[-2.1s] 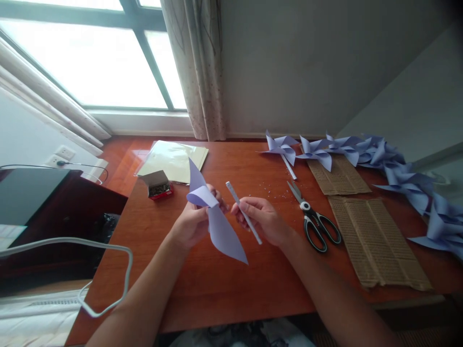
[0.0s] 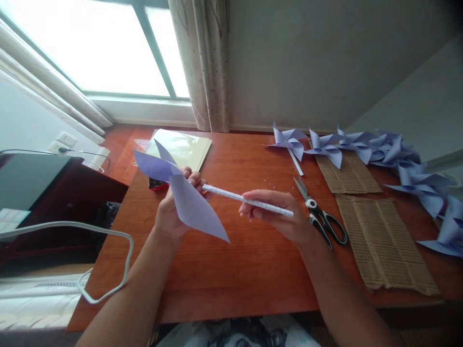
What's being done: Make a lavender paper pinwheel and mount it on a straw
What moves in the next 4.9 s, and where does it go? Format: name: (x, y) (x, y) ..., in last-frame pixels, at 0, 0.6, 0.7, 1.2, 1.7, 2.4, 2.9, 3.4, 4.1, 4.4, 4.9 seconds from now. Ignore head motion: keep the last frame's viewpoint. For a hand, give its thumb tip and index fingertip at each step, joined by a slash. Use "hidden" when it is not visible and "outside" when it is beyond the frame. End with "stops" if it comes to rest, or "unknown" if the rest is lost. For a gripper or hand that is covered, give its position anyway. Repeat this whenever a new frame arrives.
lavender paper pinwheel: (179, 185) (196, 193) (196, 193) (198, 196) (199, 197) (201, 198) (201, 199) (198, 200) (198, 203) (197, 203) (205, 192)
white straw: (247, 200) (239, 206) (239, 206) (234, 216) (235, 214) (235, 214) (239, 213) stops
left hand: (186, 180)/(185, 178) (202, 197)/(197, 186) (204, 198)/(198, 187) (206, 196)/(199, 190) (206, 198)/(199, 191) (209, 198)/(198, 190) (208, 199)/(199, 191) (206, 185)/(197, 194) (207, 188)/(199, 193) (204, 183)/(202, 193) (214, 192)/(207, 185)
right hand: (255, 213)/(245, 198) (242, 206)/(233, 201) (242, 204)/(232, 206) (235, 214)/(229, 216) (234, 215)/(235, 214) (233, 215)/(232, 216) (232, 215)/(231, 216) (234, 216)/(229, 219) (232, 219)/(231, 219) (232, 221)/(231, 220) (232, 216)/(227, 215)

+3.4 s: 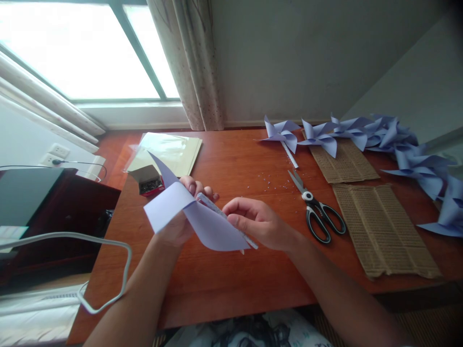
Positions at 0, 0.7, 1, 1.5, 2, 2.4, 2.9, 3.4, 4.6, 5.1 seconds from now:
lavender paper pinwheel: (189, 205) (188, 209) (187, 209) (196, 196) (202, 190) (197, 185) (203, 181) (205, 179) (179, 175) (181, 165)
white straw: (227, 221) (229, 218) (229, 217) (230, 216) (218, 221) (207, 226) (206, 231) (203, 234) (185, 251) (180, 256)
black-handled scissors: (313, 204) (313, 204) (313, 204) (313, 204) (313, 204) (313, 204) (309, 207) (286, 205) (209, 229) (181, 239)
left hand: (194, 189)/(188, 198) (194, 192)/(190, 197) (192, 188)/(193, 197) (205, 195)/(198, 188) (210, 196)/(206, 181) (205, 193)/(203, 185) (208, 193)/(208, 184) (209, 194)/(205, 190) (187, 193)/(190, 185) (195, 188)/(190, 182)
right hand: (226, 219)/(223, 221) (225, 222)/(226, 221) (226, 223)/(225, 222) (226, 218)/(221, 217) (229, 206)/(225, 207) (293, 193)/(291, 185) (300, 215)/(307, 195) (281, 215)/(284, 193) (214, 250)/(220, 219) (187, 233)/(193, 222)

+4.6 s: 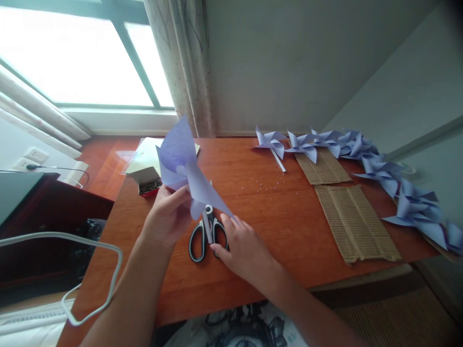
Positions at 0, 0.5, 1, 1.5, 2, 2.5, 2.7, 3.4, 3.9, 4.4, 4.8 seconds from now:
lavender paper pinwheel: (187, 172) (191, 162) (226, 165) (278, 175) (283, 177) (285, 177) (285, 178) (296, 185) stops
white straw: (205, 219) (205, 217) (238, 215) (298, 213) (300, 211) (305, 209) (307, 210) (312, 211) (312, 215) stops
black-handled scissors: (209, 224) (182, 235) (180, 206) stops
left hand: (198, 184)/(197, 180) (205, 178)/(199, 175) (238, 176)/(230, 172) (287, 178)/(278, 176) (293, 180)/(283, 179) (296, 180)/(285, 178) (299, 180)/(287, 178) (273, 199)/(264, 191) (248, 193)/(248, 199) (239, 197)/(242, 205) (238, 199)/(242, 208)
right hand: (213, 246)/(218, 217) (186, 230)/(191, 221) (248, 211)/(242, 204) (287, 227)/(286, 224) (293, 223)/(293, 224) (301, 222)/(299, 222) (303, 222)/(301, 222) (313, 223)/(311, 226) (298, 216)/(296, 208) (227, 188)/(218, 196) (229, 189)/(221, 198)

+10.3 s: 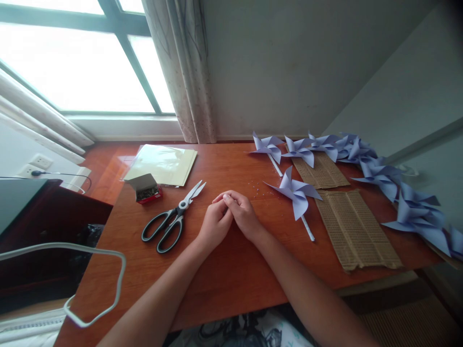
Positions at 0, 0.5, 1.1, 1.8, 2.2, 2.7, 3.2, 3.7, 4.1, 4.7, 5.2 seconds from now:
lavender paper pinwheel: (293, 192) (293, 192) (293, 192) (293, 192) (291, 189) (295, 186) (296, 187) (295, 185) (297, 186) (299, 187) (317, 183)
white straw: (305, 222) (305, 222) (305, 222) (305, 222) (303, 223) (301, 224) (299, 225) (300, 224) (301, 222) (298, 224) (244, 196)
left hand: (234, 206)/(237, 215) (234, 206)/(237, 215) (235, 206)/(237, 214) (235, 206)/(238, 214) (244, 209)/(241, 219) (251, 214)/(250, 222) (291, 210)/(294, 208) (293, 207)/(293, 208) (294, 210)/(295, 209) (296, 212)/(295, 212) (244, 190)/(242, 188)
right hand: (224, 196)/(218, 205) (224, 196)/(218, 205) (224, 196)/(217, 205) (224, 196)/(216, 204) (280, 195)/(281, 186) (296, 195)/(294, 195) (299, 200)/(297, 202) (293, 201)/(295, 203) (294, 196)/(294, 202) (300, 195)/(297, 203) (319, 193)/(316, 197)

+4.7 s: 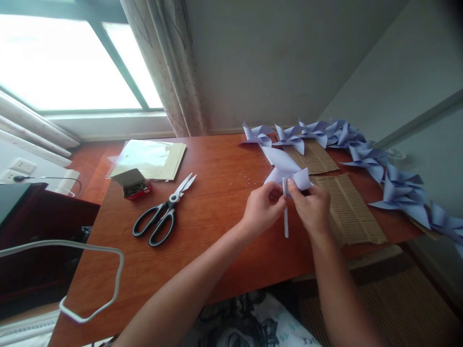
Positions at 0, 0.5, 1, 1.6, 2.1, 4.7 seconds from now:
lavender paper pinwheel: (287, 173) (304, 168) (332, 161) (315, 171) (310, 178) (340, 143)
white straw: (286, 208) (229, 184) (168, 184) (159, 195) stops
left hand: (285, 198)/(284, 198) (232, 178)/(229, 177) (173, 185)/(169, 186) (306, 187)/(308, 184) (305, 192)/(305, 191) (309, 154)/(299, 152)
right hand: (288, 181)/(286, 189) (306, 177)/(304, 182) (340, 170)/(335, 176) (314, 181)/(310, 183) (309, 190)/(307, 191) (336, 144)/(337, 144)

